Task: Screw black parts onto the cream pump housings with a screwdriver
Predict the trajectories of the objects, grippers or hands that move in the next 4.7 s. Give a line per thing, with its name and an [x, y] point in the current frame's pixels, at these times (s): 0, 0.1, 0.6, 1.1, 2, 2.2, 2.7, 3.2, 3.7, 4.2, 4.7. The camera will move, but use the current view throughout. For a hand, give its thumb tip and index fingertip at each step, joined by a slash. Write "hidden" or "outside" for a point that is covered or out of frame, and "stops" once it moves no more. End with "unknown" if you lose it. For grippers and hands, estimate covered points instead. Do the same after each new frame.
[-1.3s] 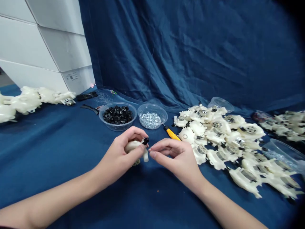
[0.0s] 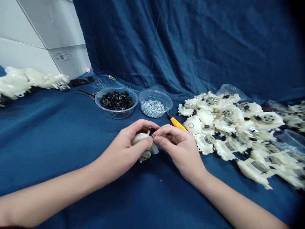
cream pump housing: [144, 144] [145, 144] [149, 144] [150, 143] [148, 141] [147, 141] [143, 138] [142, 142] [147, 142] [148, 142] [149, 140]
small black plastic part: [152, 132] [153, 131] [154, 129] [155, 131] [163, 122] hidden hidden hidden hidden hidden [163, 131]
small silver screw: [153, 136] [155, 135] [155, 134] hidden hidden hidden [145, 138] [147, 142] [153, 133] [153, 133] hidden
left hand: [155, 138]/[160, 131] [157, 137]/[161, 129] [153, 133]/[159, 123] [155, 141]/[162, 127] [152, 131]/[155, 125] [151, 131]/[154, 126] [148, 124]/[151, 124] [150, 129]/[153, 128] [154, 133]/[155, 130] [156, 136]/[156, 130] [154, 131]/[155, 127]
right hand: [154, 138]/[154, 137] [155, 137]/[155, 136] [155, 135]/[156, 135] [153, 136]/[153, 130] [162, 126]/[161, 123] [164, 132]/[160, 129] [164, 132]/[159, 126] [149, 141]/[148, 142] [155, 132]/[154, 134] [156, 133]/[155, 135] [165, 128]/[164, 131]

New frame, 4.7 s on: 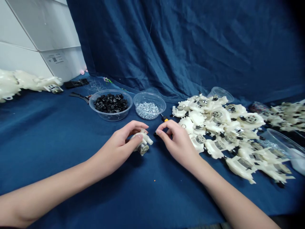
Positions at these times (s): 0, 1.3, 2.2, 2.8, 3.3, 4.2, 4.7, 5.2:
cream pump housing: [142, 142] [144, 153] stops
small black plastic part: [157, 133] [144, 129] [148, 135] [147, 135] [147, 133] [150, 144] [150, 141] [149, 139]
small silver screw: hidden [154, 132] [153, 134] [151, 136] [149, 134] [153, 144] [152, 141] [153, 139]
left hand: [147, 133]/[148, 129] [148, 136]/[147, 129] [151, 141]/[151, 133] [151, 140]/[150, 131] [148, 137]/[146, 130] [152, 147]/[146, 136] [151, 146]/[143, 135] [150, 143]/[143, 136]
right hand: [159, 130]/[158, 132] [156, 130]/[156, 134] [155, 134]/[156, 139] [153, 136]/[153, 139] [151, 139]/[148, 131] [152, 147]/[150, 135] [155, 143]/[154, 138] [157, 141]/[154, 139]

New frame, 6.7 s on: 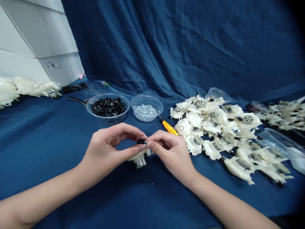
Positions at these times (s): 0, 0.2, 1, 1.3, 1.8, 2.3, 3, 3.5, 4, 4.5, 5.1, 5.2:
small black plastic part: [142, 142] [141, 143] [141, 142] [142, 144] [142, 140] [146, 142] [145, 146] [144, 149] [144, 147] [144, 154] [149, 163] [149, 163]
small silver screw: [146, 143] [145, 145] [146, 142] [147, 144] [145, 140] [147, 143] [148, 148] hidden hidden hidden hidden [150, 166]
left hand: [147, 147]/[144, 138] [145, 148]/[145, 142] [143, 147]/[143, 139] [145, 149]/[144, 141] [144, 146]/[143, 139] [147, 145]/[149, 139] [147, 148]/[140, 136] [148, 152]/[140, 140] [148, 152]/[141, 140] [146, 160]/[151, 152] [147, 168]/[154, 166] [148, 169]/[154, 167]
right hand: [145, 142]/[145, 144] [143, 146]/[145, 147] [147, 142]/[148, 147] [150, 141]/[149, 148] [147, 144]/[143, 145] [145, 148]/[148, 142] [151, 149]/[143, 144] [153, 148]/[143, 149] [155, 147]/[143, 146] [152, 158]/[145, 154] [153, 166]/[149, 163] [153, 166]/[155, 161]

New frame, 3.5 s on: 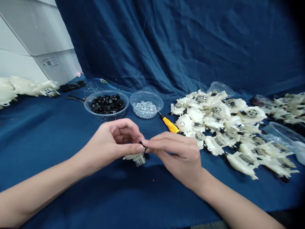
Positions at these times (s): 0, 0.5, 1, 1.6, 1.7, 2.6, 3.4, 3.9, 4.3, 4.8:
small black plastic part: [142, 146] [143, 144] [142, 151] [147, 160] [147, 160] [143, 146] [142, 139] [142, 138] [144, 140] [145, 139]
small silver screw: hidden hidden hidden hidden [148, 163] [147, 147] [146, 139] [152, 134] [148, 140] [147, 140]
left hand: [147, 149]/[138, 137] [147, 149]/[140, 137] [145, 157]/[149, 149] [145, 165]/[151, 163] [146, 166]/[152, 165] [146, 153]/[147, 144] [146, 144]/[146, 137] [144, 143]/[146, 138] [148, 144]/[147, 137] [147, 140]/[148, 138]
right hand: [152, 145]/[142, 146] [154, 144]/[141, 143] [150, 156]/[143, 151] [152, 163]/[147, 160] [152, 163]/[153, 158] [148, 150]/[148, 148] [147, 142]/[148, 147] [151, 132]/[154, 137] [149, 145]/[151, 146] [146, 142]/[148, 144]

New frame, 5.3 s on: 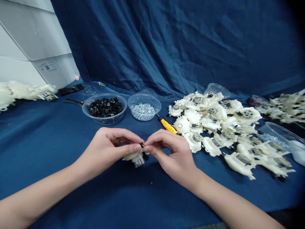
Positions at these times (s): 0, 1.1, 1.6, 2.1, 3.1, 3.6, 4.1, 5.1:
left hand: [145, 148]/[143, 143] [144, 150]/[144, 143] [143, 152]/[143, 146] [145, 153]/[143, 146] [143, 155]/[143, 151] [140, 156]/[134, 143] [143, 151]/[144, 143] [144, 160]/[142, 152]
right hand: [145, 147]/[145, 148] [149, 148]/[147, 151] [150, 148]/[146, 151] [151, 147]/[147, 151] [150, 149]/[146, 153] [148, 153]/[139, 145] [147, 153]/[142, 146] [146, 156]/[141, 147]

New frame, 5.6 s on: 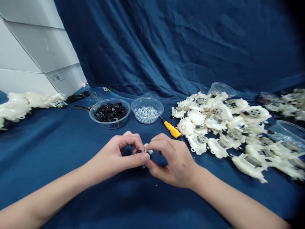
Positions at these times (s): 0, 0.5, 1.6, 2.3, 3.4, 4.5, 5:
small black plastic part: [140, 153] [142, 158] [145, 157] [146, 158] stops
left hand: [152, 157]/[142, 160] [155, 163]/[141, 165] [145, 159]/[144, 163] [145, 160]/[145, 164] stops
right hand: [147, 161]/[147, 151] [149, 165]/[151, 166] [150, 166]/[160, 169] [150, 166]/[161, 172] [148, 168]/[162, 171] [149, 168]/[162, 174] [150, 167]/[162, 174]

